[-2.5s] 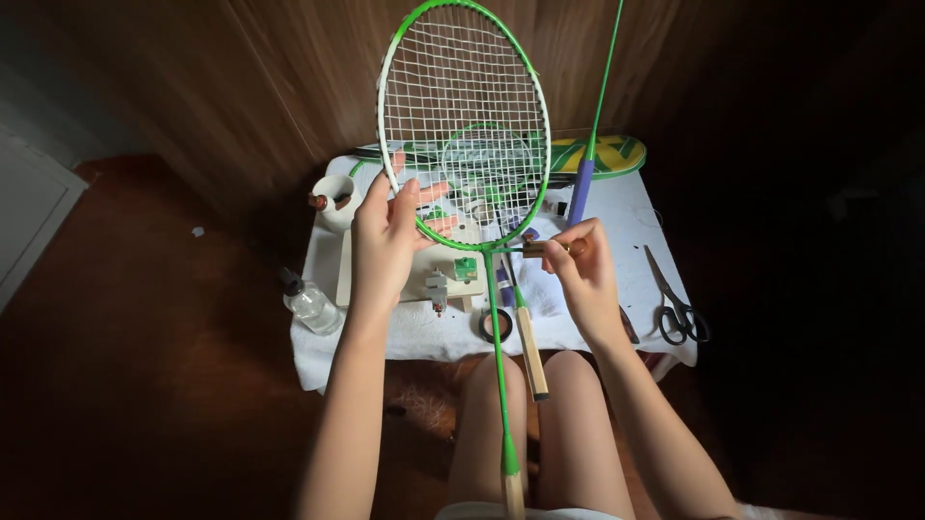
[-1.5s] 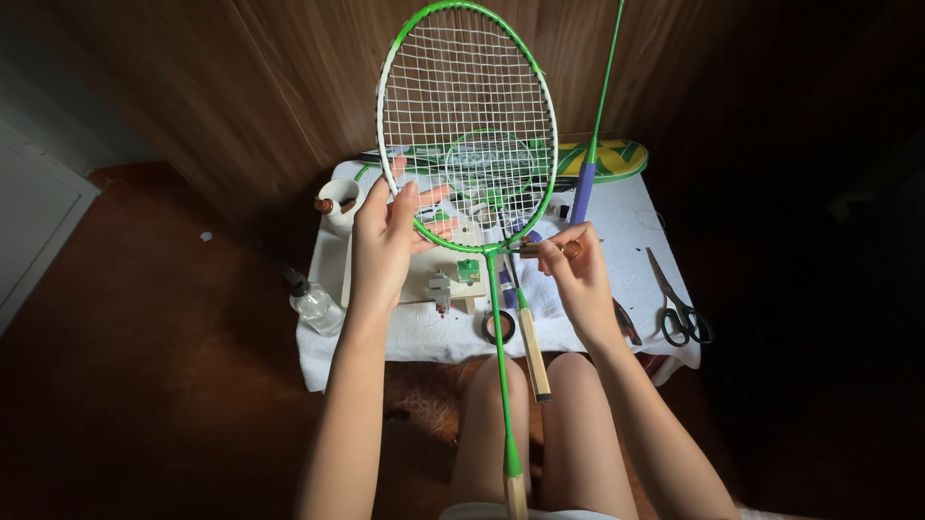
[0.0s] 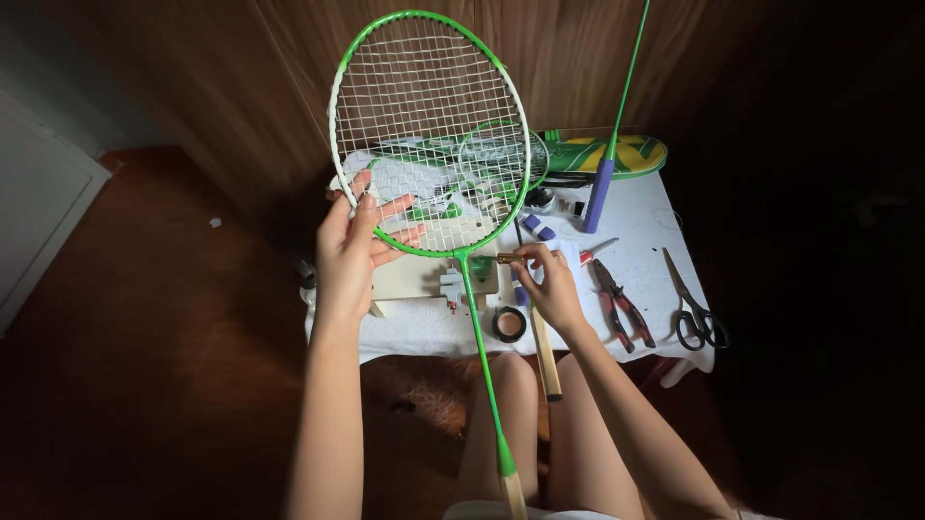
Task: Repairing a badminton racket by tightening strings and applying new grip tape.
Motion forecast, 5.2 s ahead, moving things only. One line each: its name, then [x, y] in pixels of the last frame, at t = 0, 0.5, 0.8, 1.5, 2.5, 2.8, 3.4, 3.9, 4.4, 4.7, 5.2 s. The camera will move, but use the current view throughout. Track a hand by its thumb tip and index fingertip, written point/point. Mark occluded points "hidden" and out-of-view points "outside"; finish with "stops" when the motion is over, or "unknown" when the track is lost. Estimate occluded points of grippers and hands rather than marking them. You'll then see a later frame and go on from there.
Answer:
green and white badminton racket with green shaft and wooden handle: [464, 266] [467, 266] [468, 265] [482, 264] [494, 265] stops
green polish brush with gold cap: [510, 259] [513, 252] [506, 257] [592, 247] [530, 269] [544, 262] [535, 264] [559, 263] [554, 264] [558, 264] [548, 267]
left hand: [365, 193]/[369, 170] [369, 195]/[372, 171] [369, 194]/[374, 170] [394, 189]/[393, 158] [410, 185]/[409, 154] [408, 186]/[402, 156] [402, 185]/[403, 157] stops
right hand: [513, 268]/[519, 253] [521, 253]/[529, 249] [514, 250]/[521, 262] [610, 250]/[609, 252] [545, 270]/[560, 269] [560, 262]/[573, 266] [553, 262]/[565, 267] [579, 262]/[589, 267] [572, 264]/[582, 269] [571, 264]/[584, 270] [565, 268]/[578, 270]

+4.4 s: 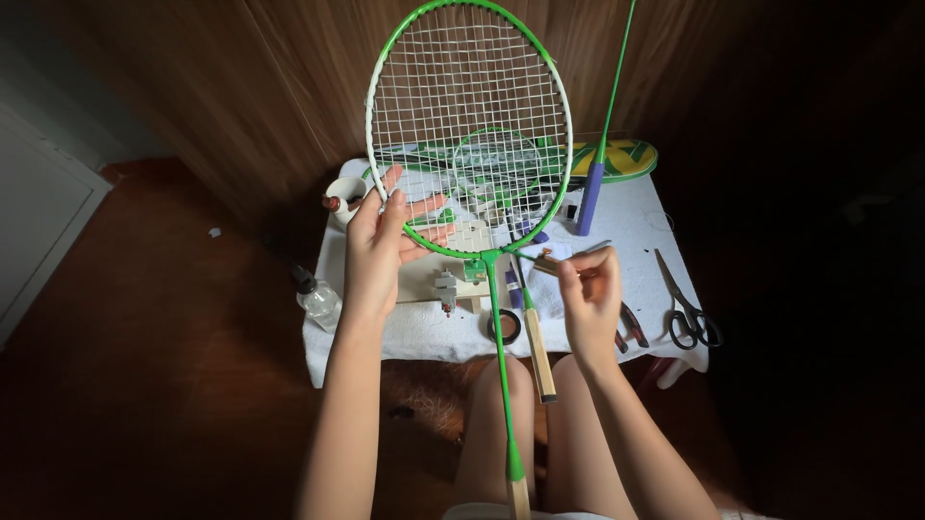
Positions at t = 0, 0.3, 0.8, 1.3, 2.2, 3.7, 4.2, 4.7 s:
green polish brush with gold cap: [548, 266] [552, 266] [543, 268] [590, 249] [580, 240] [583, 232] [591, 228] [587, 226]
right hand: [565, 265]/[576, 270] [564, 266]/[577, 271] [559, 269]/[572, 272] [604, 256]/[616, 262] [584, 251]/[605, 255] [606, 233]/[612, 251] [617, 227]/[601, 249] [611, 231]/[604, 251]

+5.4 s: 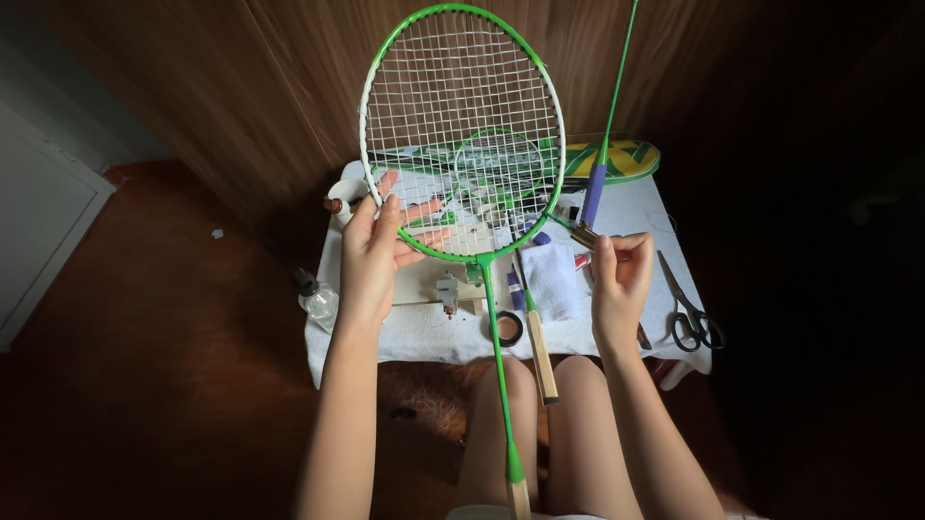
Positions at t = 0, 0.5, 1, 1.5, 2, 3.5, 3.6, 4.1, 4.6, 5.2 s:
green and white badminton racket with green shaft and wooden handle: [486, 272] [486, 271] [488, 270] [484, 272] [482, 270] [462, 272] [474, 273] [483, 267] [495, 268] [507, 266]
green polish brush with gold cap: [584, 235] [581, 244] [583, 245] [580, 250] [548, 396] [650, 441] [664, 441] [670, 446] outside outside
left hand: [389, 197]/[397, 173] [390, 196]/[395, 171] [391, 198]/[396, 171] [389, 198]/[394, 173] [386, 200]/[394, 177] [495, 412]/[496, 391] [504, 417]/[502, 395] [511, 417]/[510, 394] [464, 390]/[506, 387] [414, 390]/[461, 354]
right hand: [604, 242]/[611, 252] [598, 245]/[607, 254] [602, 246]/[611, 256] [600, 248]/[608, 258] [553, 384]/[509, 378] [663, 430]/[627, 442] [673, 432]/[644, 447] [680, 435]/[649, 451] [584, 509]/outside [579, 510]/outside

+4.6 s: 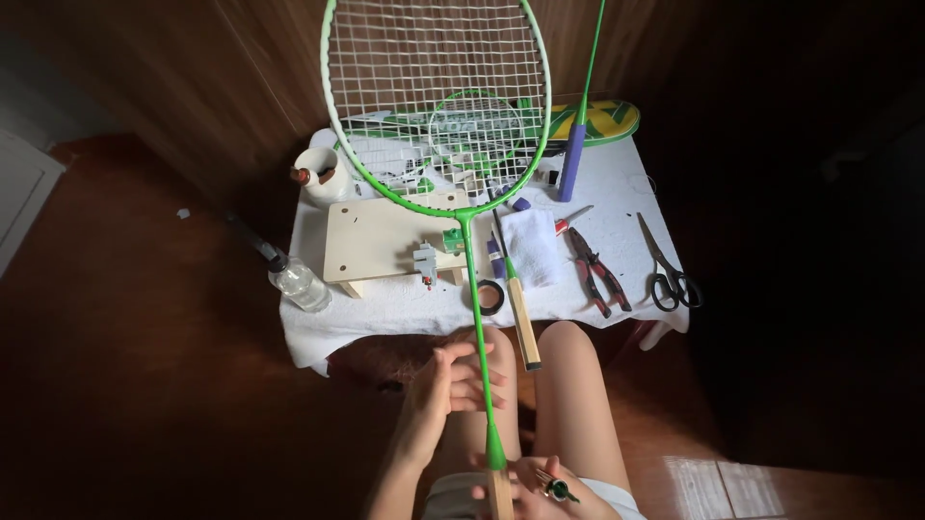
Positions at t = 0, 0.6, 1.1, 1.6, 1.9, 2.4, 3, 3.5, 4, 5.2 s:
green and white badminton racket with green shaft and wooden handle: [467, 228] [480, 227] [491, 226] [465, 179] [515, 122] [488, 46] [443, 74] [426, 84] [461, 78] [453, 103]
green polish brush with gold cap: [552, 487] [552, 488] [553, 488] [534, 436] [620, 376] [684, 395] [679, 386] [683, 390] [697, 399] [555, 289]
left hand: [437, 350]/[480, 346] [387, 352]/[435, 316] [429, 510]/[442, 457] unknown
right hand: [556, 456]/[535, 488] [553, 459]/[538, 482] [562, 459]/[541, 489] [550, 420]/[524, 422] [635, 358]/[594, 377] [696, 380]/[662, 397] [692, 371]/[654, 392] [694, 376]/[654, 392] [712, 385]/[665, 392] [569, 299]/[580, 289]

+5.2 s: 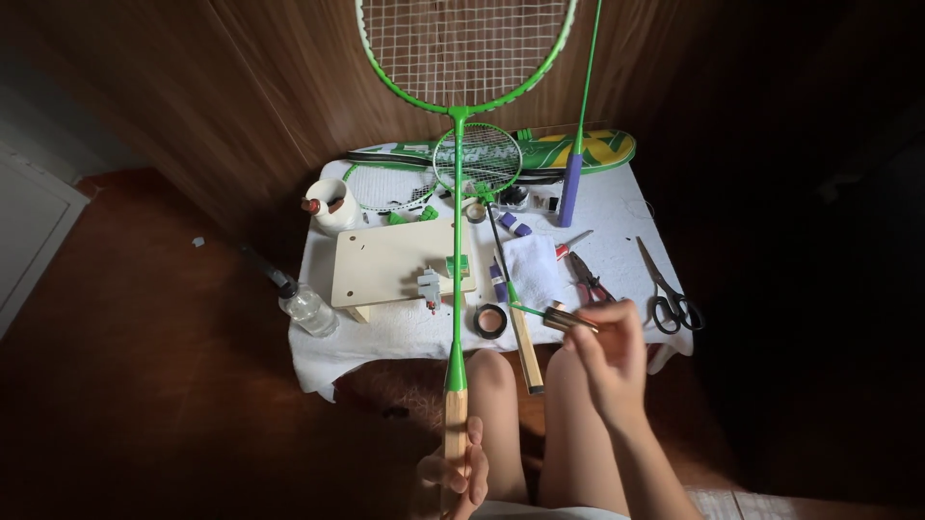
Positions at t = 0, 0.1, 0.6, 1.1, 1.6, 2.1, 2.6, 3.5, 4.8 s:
green and white badminton racket with green shaft and wooden handle: [460, 137] [459, 138] [471, 139] [472, 139] [474, 144] [476, 147] [481, 140] [480, 122] [483, 125]
green polish brush with gold cap: [562, 319] [541, 307] [516, 293] [523, 288] [528, 289] [522, 294] [548, 309] [525, 325] [524, 324]
left hand: [456, 485]/[480, 438] [457, 485]/[480, 439] [461, 483]/[487, 443] [462, 483]/[486, 442] [463, 480]/[491, 437] [466, 479]/[492, 435] [472, 466]/[493, 421] [494, 458]/[504, 416] [493, 456]/[504, 415]
right hand: [577, 330]/[587, 319] [557, 319]/[567, 308] [524, 300]/[535, 293] [534, 299]/[547, 291] [537, 295]/[550, 287] [532, 299]/[543, 291] [563, 310]/[570, 306] [538, 327]/[547, 320] [537, 328]/[547, 320]

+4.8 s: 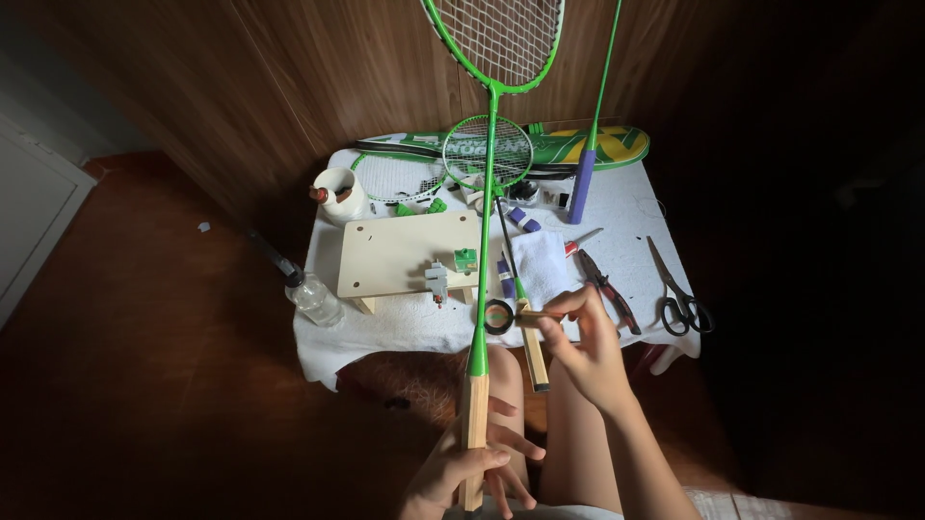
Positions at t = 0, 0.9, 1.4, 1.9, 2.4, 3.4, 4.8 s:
green polish brush with gold cap: [530, 319] [549, 304] [526, 312] [535, 306] [535, 307] [527, 320] [537, 320]
right hand: [543, 324]/[554, 316] [565, 309]/[571, 305] [536, 328]/[549, 316] [554, 310]/[552, 305] [553, 304]/[551, 308] [544, 317]/[552, 314] [554, 315]/[563, 316]

